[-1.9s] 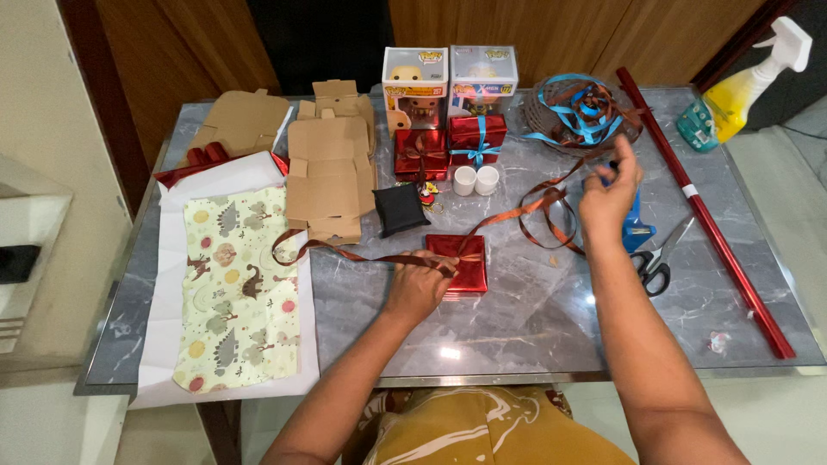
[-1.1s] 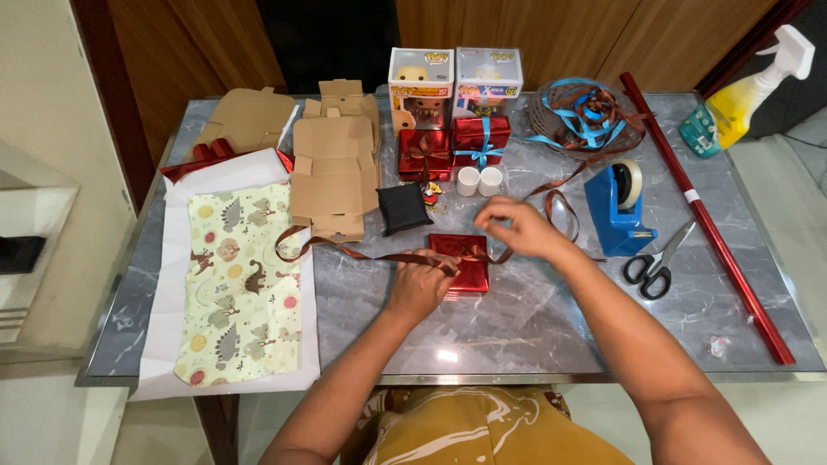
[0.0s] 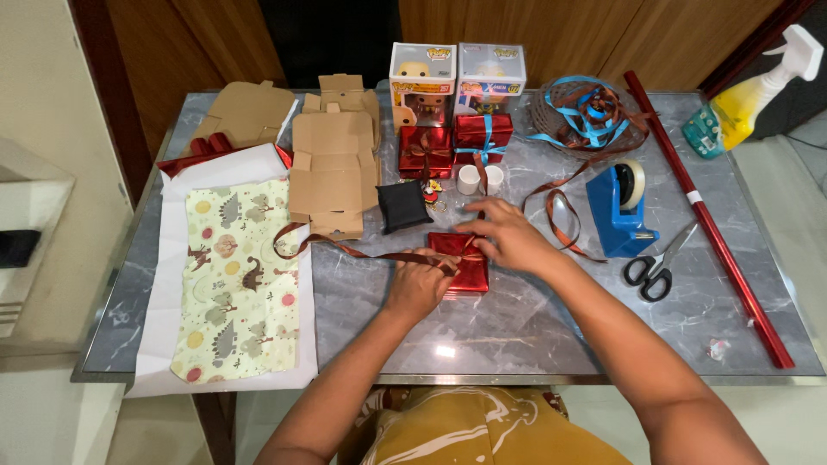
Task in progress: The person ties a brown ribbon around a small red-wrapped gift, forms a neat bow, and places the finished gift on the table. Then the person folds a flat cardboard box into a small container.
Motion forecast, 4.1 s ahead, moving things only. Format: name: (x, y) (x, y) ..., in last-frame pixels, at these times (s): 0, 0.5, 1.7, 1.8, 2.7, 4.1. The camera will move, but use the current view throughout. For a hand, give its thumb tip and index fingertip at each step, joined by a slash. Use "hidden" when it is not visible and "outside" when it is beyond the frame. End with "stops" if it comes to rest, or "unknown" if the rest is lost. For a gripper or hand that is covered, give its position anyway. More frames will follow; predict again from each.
brown satin ribbon: (447, 264) (446, 263) (446, 263) (446, 265) (446, 266) (436, 294)
left hand: (452, 276)/(453, 270) (452, 275)/(453, 266) (450, 277)/(451, 273) (450, 278)/(451, 273) (450, 276)/(450, 271) (440, 305)/(439, 305)
right hand: (481, 247)/(463, 232) (467, 245)/(468, 242) (459, 243)/(469, 227) (456, 246)/(465, 230) (458, 246)/(457, 236) (453, 248)/(451, 248)

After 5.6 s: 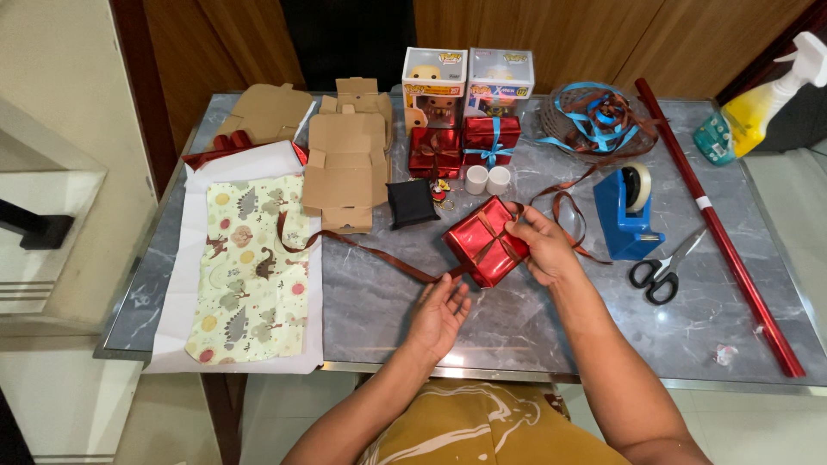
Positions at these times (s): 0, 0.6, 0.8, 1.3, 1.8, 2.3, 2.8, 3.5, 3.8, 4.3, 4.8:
small red-wrapped gift box: (488, 242) (487, 253) (484, 260) (475, 304) (465, 302) (468, 291) (465, 289) (471, 284) stops
brown satin ribbon: (452, 274) (464, 271) (466, 274) (453, 256) (454, 257) (462, 244) (463, 251) (465, 260) (465, 261) (468, 260) (485, 282)
left hand: (445, 277)/(449, 276) (451, 273)/(454, 275) (460, 270)/(471, 264) (447, 253)/(454, 254) (445, 244)/(454, 243) (456, 240)/(463, 243) (461, 260)/(458, 251) (459, 281)/(465, 274) (460, 285)/(466, 279) (467, 289)/(466, 277) (472, 286)/(470, 266)
right hand: (511, 223)/(505, 208) (507, 231)/(497, 212) (502, 234)/(486, 214) (478, 284)/(469, 265) (468, 282)/(452, 247) (474, 272)/(467, 242) (472, 269)/(467, 241) (469, 262)/(467, 240) (470, 261)/(470, 233) (473, 260)/(474, 260) (545, 296)/(532, 293)

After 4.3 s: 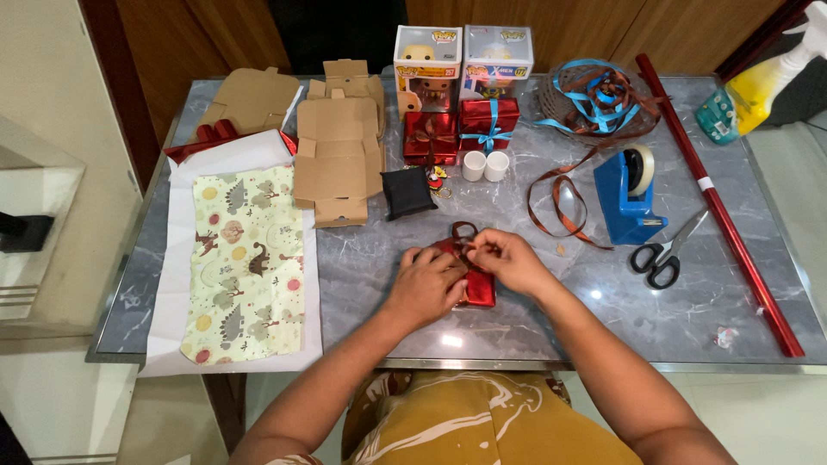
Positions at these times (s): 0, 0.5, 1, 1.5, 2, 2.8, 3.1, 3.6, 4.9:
brown satin ribbon: (464, 254) (482, 276) (476, 280) (484, 279) (481, 277) (477, 268) (476, 269) stops
left hand: (463, 285)/(462, 271) (469, 281)/(466, 261) (463, 279)/(461, 268) (452, 276)/(460, 268) (450, 275)/(462, 268) (443, 271)/(466, 264) stops
right hand: (469, 254)/(471, 253) (543, 289)/(529, 285) (540, 303)/(523, 300) (553, 324)/(533, 299) (517, 340)/(521, 332) (517, 316)/(515, 293) (527, 338)/(507, 319) (521, 317)/(523, 312) (486, 293)/(489, 291)

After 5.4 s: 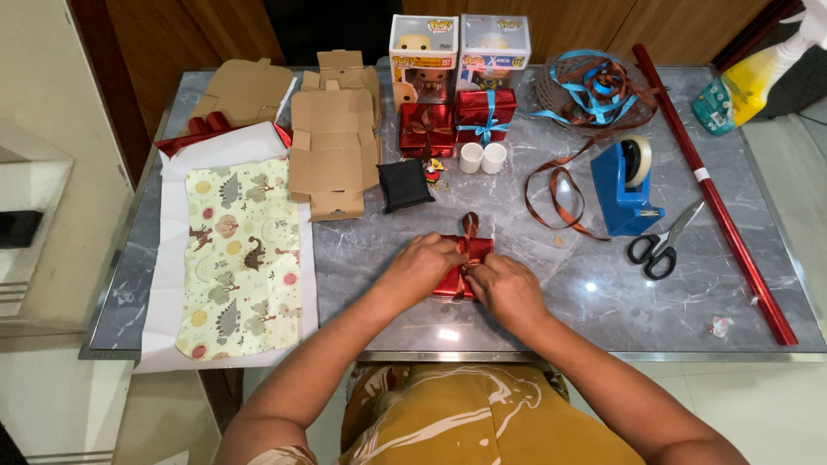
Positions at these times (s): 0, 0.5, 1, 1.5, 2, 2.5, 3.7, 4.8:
left hand: (450, 270)/(464, 259) (451, 261)/(464, 251) (452, 263)/(470, 230) (453, 248)/(459, 235) (456, 271)/(449, 258) (453, 263)/(453, 257) (451, 269)/(453, 249) (452, 262)/(452, 254)
right hand: (470, 280)/(476, 276) (472, 279)/(467, 268) (472, 271)/(470, 252) (468, 269)/(467, 261) stops

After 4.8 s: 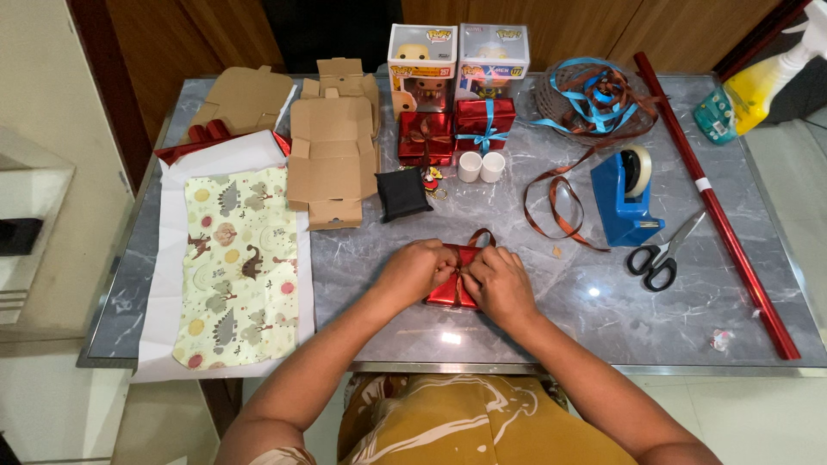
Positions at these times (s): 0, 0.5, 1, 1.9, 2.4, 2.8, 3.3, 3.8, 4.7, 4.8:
left hand: (449, 271)/(449, 263) (454, 262)/(448, 259) (427, 245)/(424, 243) (432, 274)/(421, 264) (427, 279)/(419, 277) (423, 280)/(421, 275) (430, 279)/(425, 276) (442, 290)/(439, 285) (443, 298)/(442, 298) (439, 296)/(437, 297)
right hand: (464, 279)/(468, 272) (465, 278)/(468, 272) (467, 272)/(468, 266) (486, 265)/(471, 263) (488, 257)/(488, 250) (487, 259)/(488, 251) (499, 257)/(489, 246) (499, 257)/(493, 236) (487, 257)/(487, 255) (491, 261)/(491, 258)

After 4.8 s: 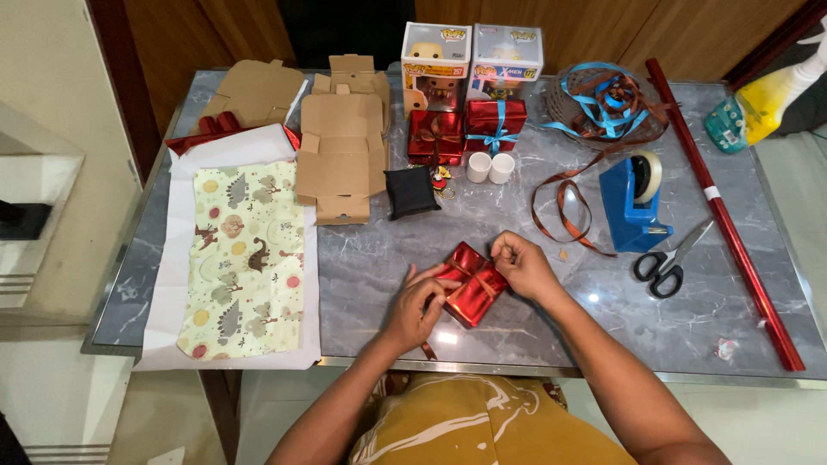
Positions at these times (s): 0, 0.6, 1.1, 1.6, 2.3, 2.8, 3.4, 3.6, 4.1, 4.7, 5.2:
brown satin ribbon: (473, 276) (474, 276) (468, 273) (468, 272) (465, 274) (466, 277) (468, 280) (468, 281) (465, 283) (482, 262) (478, 257)
left hand: (443, 295)/(441, 296) (457, 307)/(455, 305) (436, 277)/(439, 284) (430, 275)/(428, 277) (437, 272)/(432, 277) (462, 279)/(466, 281) (459, 283)/(466, 276) (461, 287)/(469, 280) (447, 281)/(469, 270) (465, 282)/(466, 275) (469, 280)/(469, 265)
right hand: (496, 262)/(496, 259) (499, 257)/(496, 251) (496, 266)/(492, 261) (503, 280)/(474, 262) (498, 282)/(470, 272) (495, 287)/(471, 271) (502, 279)/(472, 270) (501, 278)/(470, 270) (490, 285)/(463, 255) (506, 210)/(498, 227) (485, 184)/(476, 205)

